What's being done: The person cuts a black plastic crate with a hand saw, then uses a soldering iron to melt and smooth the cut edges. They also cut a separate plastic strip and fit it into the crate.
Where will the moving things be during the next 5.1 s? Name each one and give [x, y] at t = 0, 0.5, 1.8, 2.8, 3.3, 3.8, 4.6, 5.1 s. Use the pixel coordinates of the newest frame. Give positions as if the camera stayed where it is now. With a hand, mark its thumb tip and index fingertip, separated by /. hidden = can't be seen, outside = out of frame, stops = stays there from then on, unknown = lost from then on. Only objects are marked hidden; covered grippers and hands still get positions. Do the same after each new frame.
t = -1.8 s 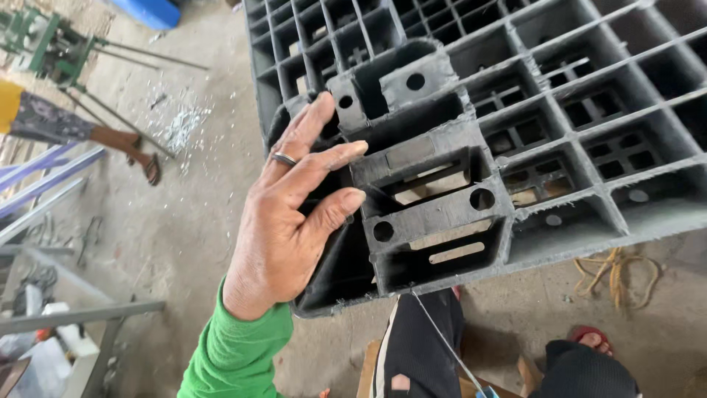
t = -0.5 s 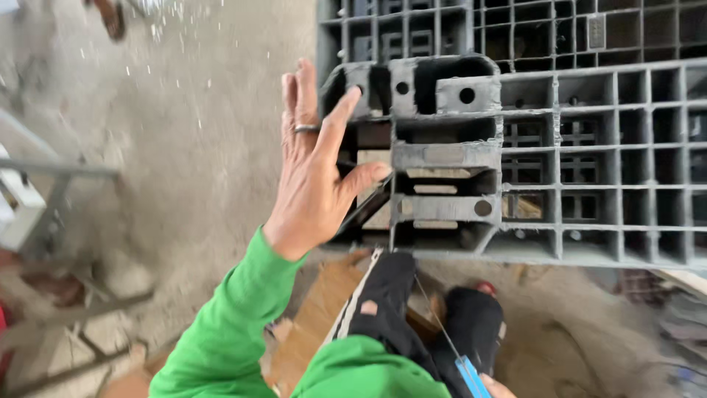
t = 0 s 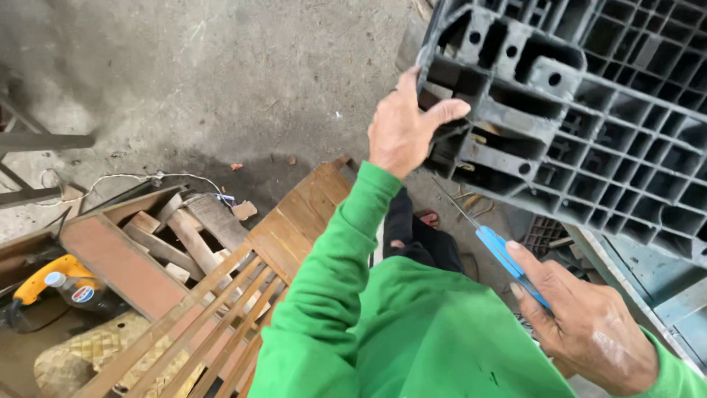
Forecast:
blue-handled hand saw: [495, 245] [496, 231] [502, 212] outside [599, 321] [593, 272] outside outside
left hand: [465, 102]/[415, 64] [467, 102]/[408, 61] [461, 98]/[403, 53] [424, 92]/[408, 65] [498, 255]/[497, 229] [650, 367]/[644, 335] outside outside
right hand: [511, 290]/[510, 233] [516, 284]/[511, 225] [535, 254]/[487, 211] [655, 289]/[694, 259] [600, 342]/[627, 312] [649, 338]/[675, 307] outside outside

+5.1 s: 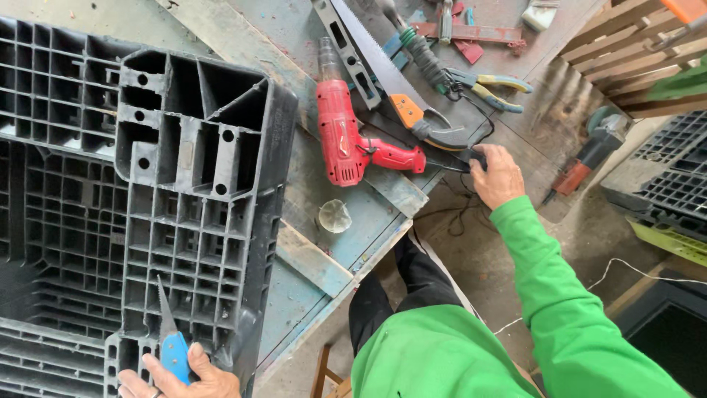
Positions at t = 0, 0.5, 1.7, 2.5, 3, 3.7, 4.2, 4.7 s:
blue-handled hand saw: [172, 347] [176, 337] [252, 352] stops
red heat gun: [345, 135] [345, 135] [345, 135] [352, 120] [347, 165] [389, 244] [429, 259] [480, 198]
ribbed black plastic strip: [409, 137] [409, 137] [409, 137] [428, 136] [426, 198] [490, 308] [479, 333] [555, 327]
flat smooth gray strip: [436, 142] [461, 154] [436, 111] [470, 104] stops
left hand: [196, 348]/[151, 360] [194, 340]/[152, 350] [436, 186]/[427, 177] [424, 171]/[412, 143] [405, 193]/[401, 197] [443, 290]/[451, 275] [480, 321]/[477, 310] [497, 244]/[488, 240]
right hand: [477, 161]/[480, 147] [491, 169]/[493, 154] [469, 140]/[475, 128] [483, 164]/[483, 162] [461, 238]/[459, 231] [526, 339]/[532, 343] [489, 359]/[483, 354] [553, 336]/[536, 331]

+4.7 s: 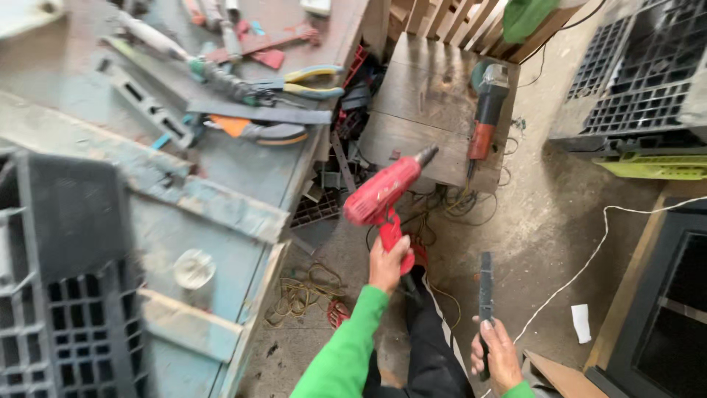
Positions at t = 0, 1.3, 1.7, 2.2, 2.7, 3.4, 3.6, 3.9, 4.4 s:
blue-handled hand saw: outside outside outside outside outside outside outside outside [299, 346]
red heat gun: [384, 193] [449, 155] stops
ribbed black plastic strip: [486, 313] [478, 147] [369, 225] [324, 304] [290, 388] outside outside [251, 385] [251, 266]
left hand: [406, 239]/[401, 236] [471, 133]/[478, 119] [352, 235]/[352, 209] [304, 324]/[303, 298] outside/[261, 392] outside outside [271, 394]/[276, 394] [262, 268]/[270, 271]
right hand: [484, 323]/[473, 319] [525, 172]/[496, 176] [460, 249]/[446, 237] [402, 285]/[392, 272] [360, 376]/[353, 366] outside/[162, 388] outside outside/[147, 386] [359, 335]/[357, 310]

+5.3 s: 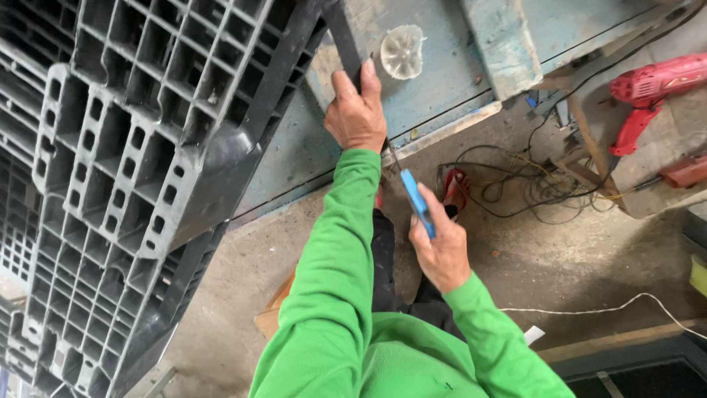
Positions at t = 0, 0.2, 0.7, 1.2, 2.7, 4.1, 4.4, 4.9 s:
blue-handled hand saw: [412, 190] [415, 186] [418, 203] [412, 177] [406, 183] [445, 204] [446, 200] [426, 188]
ribbed black plastic strip: [352, 66] [352, 64] [353, 64] [354, 58] [359, 60] [335, 158] [335, 163] [337, 164]
left hand: [372, 64]/[356, 83] [372, 66]/[357, 84] [370, 63]/[355, 82] [374, 74]/[358, 91] [373, 59]/[357, 78] [397, 172]/[391, 147] [380, 148]/[380, 132] [396, 155]/[394, 134]
right hand: [420, 223]/[425, 187] [419, 223]/[423, 191] [418, 221]/[424, 187] [416, 219]/[423, 186] [410, 222]/[417, 187] [447, 223]/[456, 191] [449, 223]/[455, 193] [434, 219]/[442, 186]

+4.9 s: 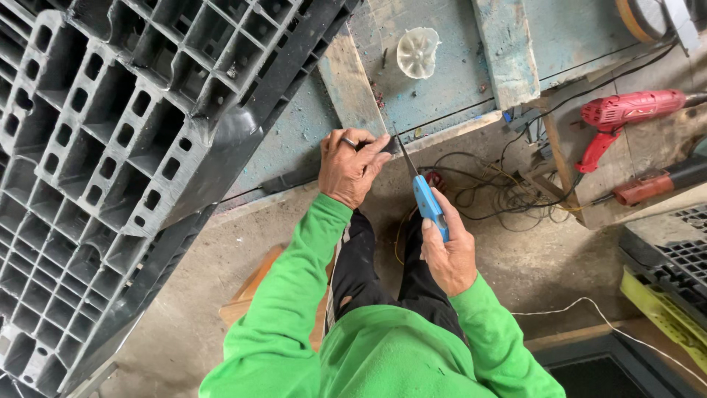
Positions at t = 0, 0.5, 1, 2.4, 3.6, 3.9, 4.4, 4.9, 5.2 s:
blue-handled hand saw: [425, 196] [417, 190] [422, 203] [416, 170] [420, 184] [417, 184] [416, 183] [418, 190] [426, 194]
ribbed black plastic strip: [329, 167] [326, 168] [330, 170] [324, 146] [328, 157] [327, 158] [331, 160] stops
left hand: [389, 160]/[388, 138] [388, 161]/[389, 143] [388, 158]/[390, 138] [389, 149]/[392, 130] [392, 155]/[394, 137] [390, 150]/[389, 129] [390, 142]/[383, 128] stops
right hand: [425, 223]/[433, 191] [417, 218]/[423, 187] [420, 215]/[428, 182] [419, 210]/[429, 183] [421, 214]/[431, 183] [416, 202]/[427, 173] [414, 206]/[423, 175] [419, 216]/[427, 181] [424, 219]/[429, 186]

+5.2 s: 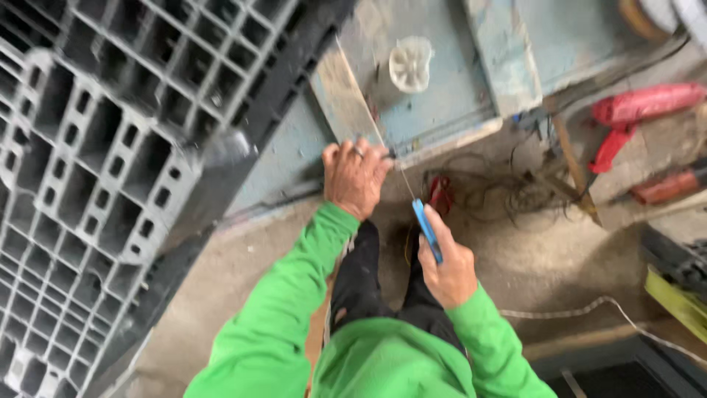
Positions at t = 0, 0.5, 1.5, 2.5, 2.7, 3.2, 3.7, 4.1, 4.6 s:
blue-handled hand saw: [423, 218] [411, 199] [414, 210] [404, 191] [410, 226] [406, 202] [409, 196] [457, 189] [402, 128]
ribbed black plastic strip: [329, 180] [326, 177] [322, 176] [312, 166] [317, 175] [321, 166] [323, 170] [343, 164] [331, 343]
left hand: [389, 161]/[383, 149] [388, 163]/[384, 154] [385, 158]/[379, 150] [382, 161]/[383, 149] [384, 153]/[379, 143] [379, 149]/[376, 137] [384, 145]/[381, 135] [403, 149]/[397, 132] [325, 347]/[321, 339]
right hand: [421, 242]/[426, 210] [413, 222]/[422, 188] [410, 231]/[420, 200] [401, 219]/[409, 186] [403, 227]/[411, 195] [405, 233]/[414, 200] [410, 220]/[418, 187] [453, 224]/[468, 191] [417, 168]/[419, 139]

